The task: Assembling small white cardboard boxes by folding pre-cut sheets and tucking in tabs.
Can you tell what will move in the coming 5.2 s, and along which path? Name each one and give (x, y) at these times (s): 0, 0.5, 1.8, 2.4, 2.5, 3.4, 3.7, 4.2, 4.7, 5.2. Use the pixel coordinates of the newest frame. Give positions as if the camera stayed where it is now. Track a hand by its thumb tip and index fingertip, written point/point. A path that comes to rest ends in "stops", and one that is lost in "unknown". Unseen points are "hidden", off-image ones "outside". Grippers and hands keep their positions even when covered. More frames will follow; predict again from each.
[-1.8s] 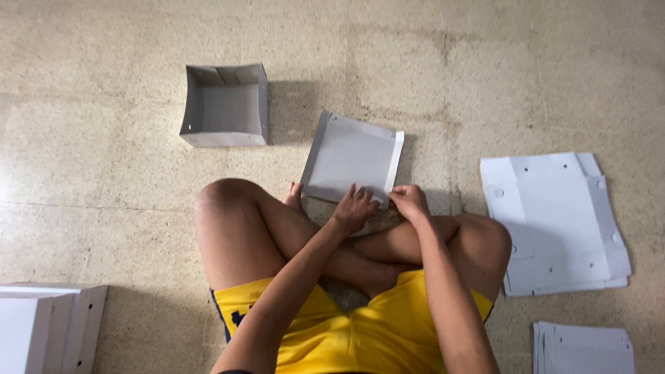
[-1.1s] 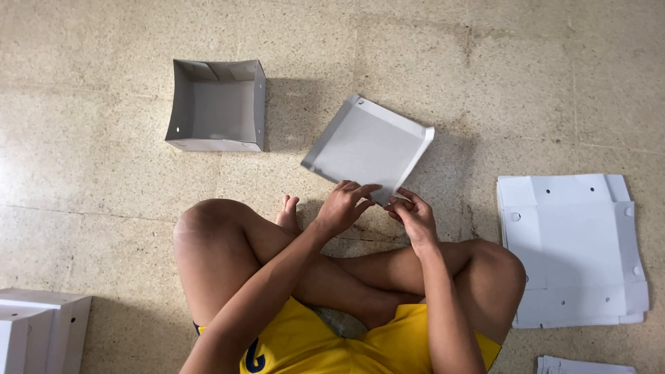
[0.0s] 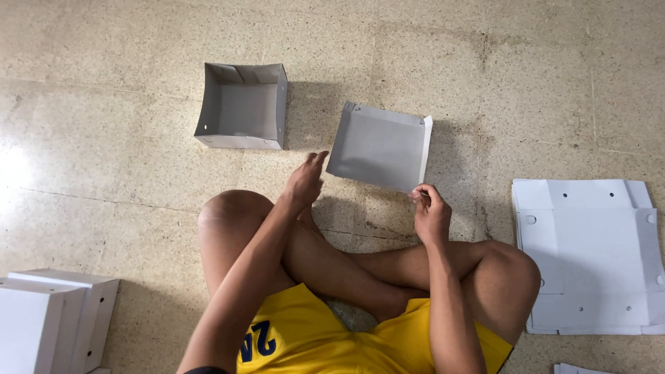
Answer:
shallow white cardboard box lid: (380, 149) (384, 143) (391, 152) (390, 151) (391, 151) (399, 161) (381, 166) (371, 158) stops
left hand: (317, 183)/(325, 153) (335, 160)/(330, 144) (353, 173)/(345, 160) (355, 177)/(347, 158) (354, 179)/(350, 160) (387, 216)/(384, 213) (391, 223)/(388, 217) (386, 216)/(388, 204) (391, 211)/(390, 203) (388, 203)/(391, 202)
right hand: (417, 191)/(415, 193) (419, 190)/(417, 190) (418, 189)/(433, 174) (420, 188)/(431, 173) (419, 188)/(430, 174) (404, 197)/(411, 190) (399, 219)/(402, 214) (395, 217)/(396, 214) (398, 211)/(395, 212) (399, 207)/(394, 209)

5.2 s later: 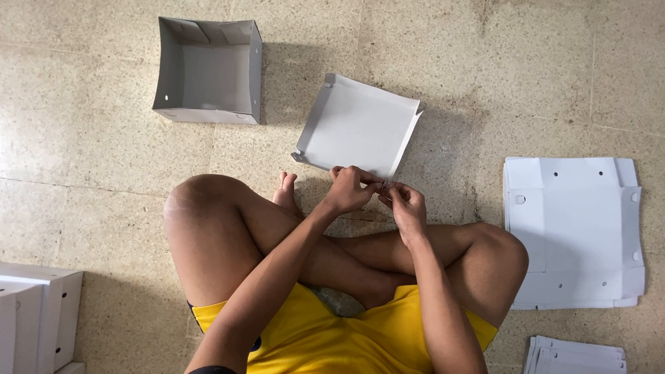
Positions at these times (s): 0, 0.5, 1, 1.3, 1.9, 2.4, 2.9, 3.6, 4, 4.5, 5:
shallow white cardboard box lid: (359, 128) (358, 127) (359, 127) (359, 127) (358, 125) (354, 125) (354, 127) (392, 122) (393, 136) (378, 133) (380, 133)
left hand: (378, 183)/(382, 182) (379, 185)/(384, 183) (376, 183)/(382, 182) (377, 184)/(383, 183) (376, 185)/(379, 184) (376, 182)/(379, 179) (373, 183)/(380, 181) (376, 198)/(372, 195) (383, 199)/(377, 201) (344, 172)/(344, 173) (345, 163)/(331, 139)
right hand: (390, 187)/(384, 189) (388, 189)/(383, 188) (387, 191)/(384, 189) (387, 192)/(384, 188) (387, 194)/(385, 188) (383, 194)/(382, 185) (377, 193)/(394, 176) (399, 183)/(392, 187) (405, 181)/(399, 189) (401, 181)/(442, 171) (410, 177)/(430, 164)

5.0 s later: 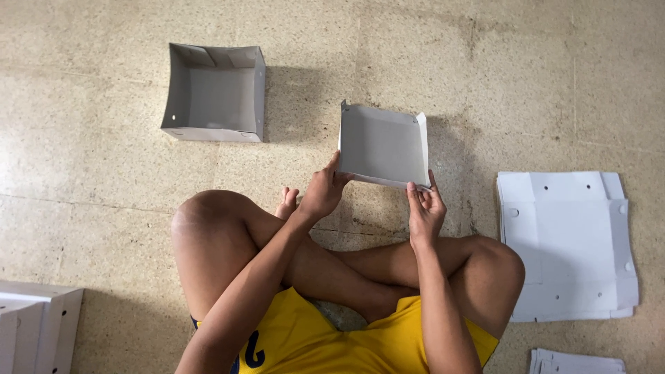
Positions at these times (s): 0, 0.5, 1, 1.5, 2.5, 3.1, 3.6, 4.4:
shallow white cardboard box lid: (383, 146) (383, 150) (385, 146) (383, 146) (373, 157) (368, 157) (369, 157) (385, 142)
left hand: (351, 174)/(337, 153) (346, 177)/(342, 158) (349, 177)/(336, 156) (347, 185)/(334, 166) (334, 195)/(328, 189) (322, 194)/(323, 189) (324, 194)/(322, 190) (387, 191)/(377, 174)
right hand: (413, 188)/(432, 175) (412, 190)/(423, 175) (416, 187)/(431, 169) (408, 188)/(433, 172) (394, 202)/(405, 196) (397, 207)/(398, 200) (397, 207)/(400, 201) (419, 181)/(436, 169)

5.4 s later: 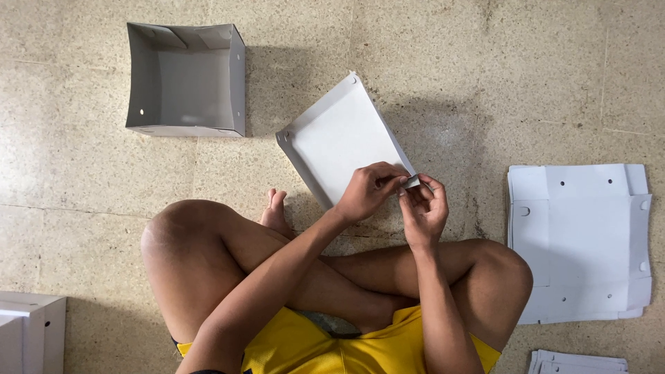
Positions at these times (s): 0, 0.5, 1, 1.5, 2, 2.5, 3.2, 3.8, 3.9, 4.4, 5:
shallow white cardboard box lid: (345, 143) (343, 141) (345, 143) (345, 144) (344, 143) (340, 144) (344, 144) (356, 131) (348, 137) (347, 149) (365, 144)
left hand: (404, 179)/(409, 176) (403, 179)/(406, 175) (406, 181)/(408, 181) (404, 177)/(407, 179) (404, 181)/(405, 180) (403, 182)/(404, 177) (407, 185)/(408, 184) (370, 196)/(376, 193) (369, 193)/(374, 193) (305, 209)/(307, 187) (310, 175)/(311, 174)
right hand: (400, 193)/(421, 177) (402, 191)/(411, 181) (412, 186)/(413, 184) (409, 185)/(410, 184) (410, 187)/(411, 186) (409, 188)/(412, 185) (407, 185)/(424, 181) (386, 200)/(388, 192) (385, 198)/(387, 198) (386, 205)/(386, 204) (390, 202)/(391, 201)

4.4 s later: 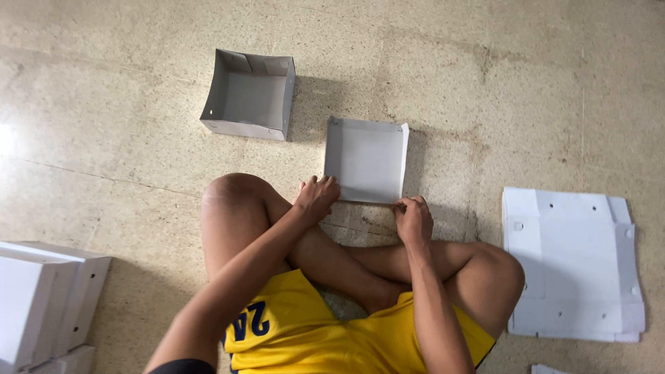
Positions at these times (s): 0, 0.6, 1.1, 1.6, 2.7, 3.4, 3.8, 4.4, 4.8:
shallow white cardboard box lid: (366, 161) (381, 157) (381, 156) (381, 156) (371, 158) (363, 164) (362, 162) (370, 153) (379, 146)
left hand: (327, 211)/(330, 192) (334, 181)/(334, 180) (332, 178)/(334, 178) (327, 186)/(331, 182) (371, 206)/(347, 190) (389, 191)/(409, 172) (389, 190)/(407, 176) (383, 183)/(398, 173) (384, 187)/(400, 180)
right hand: (396, 208)/(397, 207) (400, 207)/(401, 206) (400, 205)/(400, 204) (399, 205)/(401, 204) (408, 189)/(422, 190) (415, 184)/(422, 183) (413, 189)/(421, 184) (405, 193)/(402, 187) (397, 192)/(396, 192)

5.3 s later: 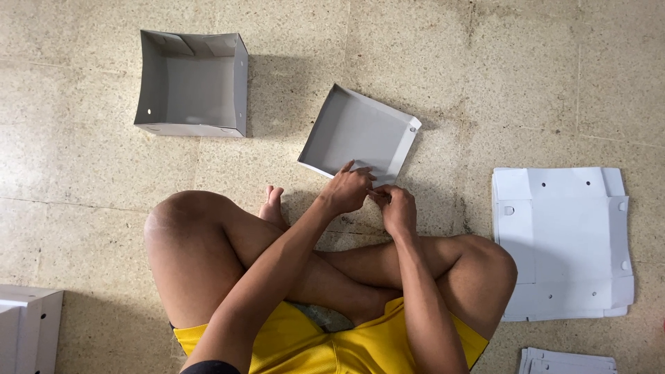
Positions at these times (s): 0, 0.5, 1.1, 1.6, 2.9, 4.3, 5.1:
shallow white cardboard box lid: (359, 137) (365, 130) (351, 134) (348, 145) (365, 147) (367, 141) (370, 132)
left hand: (363, 193)/(368, 193) (365, 190)/(367, 182) (373, 179)/(365, 166) (367, 188)/(368, 166) (315, 178)/(307, 175) (316, 170)/(312, 172) (330, 169)/(320, 145)
right hand: (372, 193)/(374, 193) (382, 194)/(384, 183) (395, 191)/(404, 176) (399, 188)/(410, 175) (406, 189)/(411, 183) (404, 183)/(404, 177) (384, 183)/(411, 167)

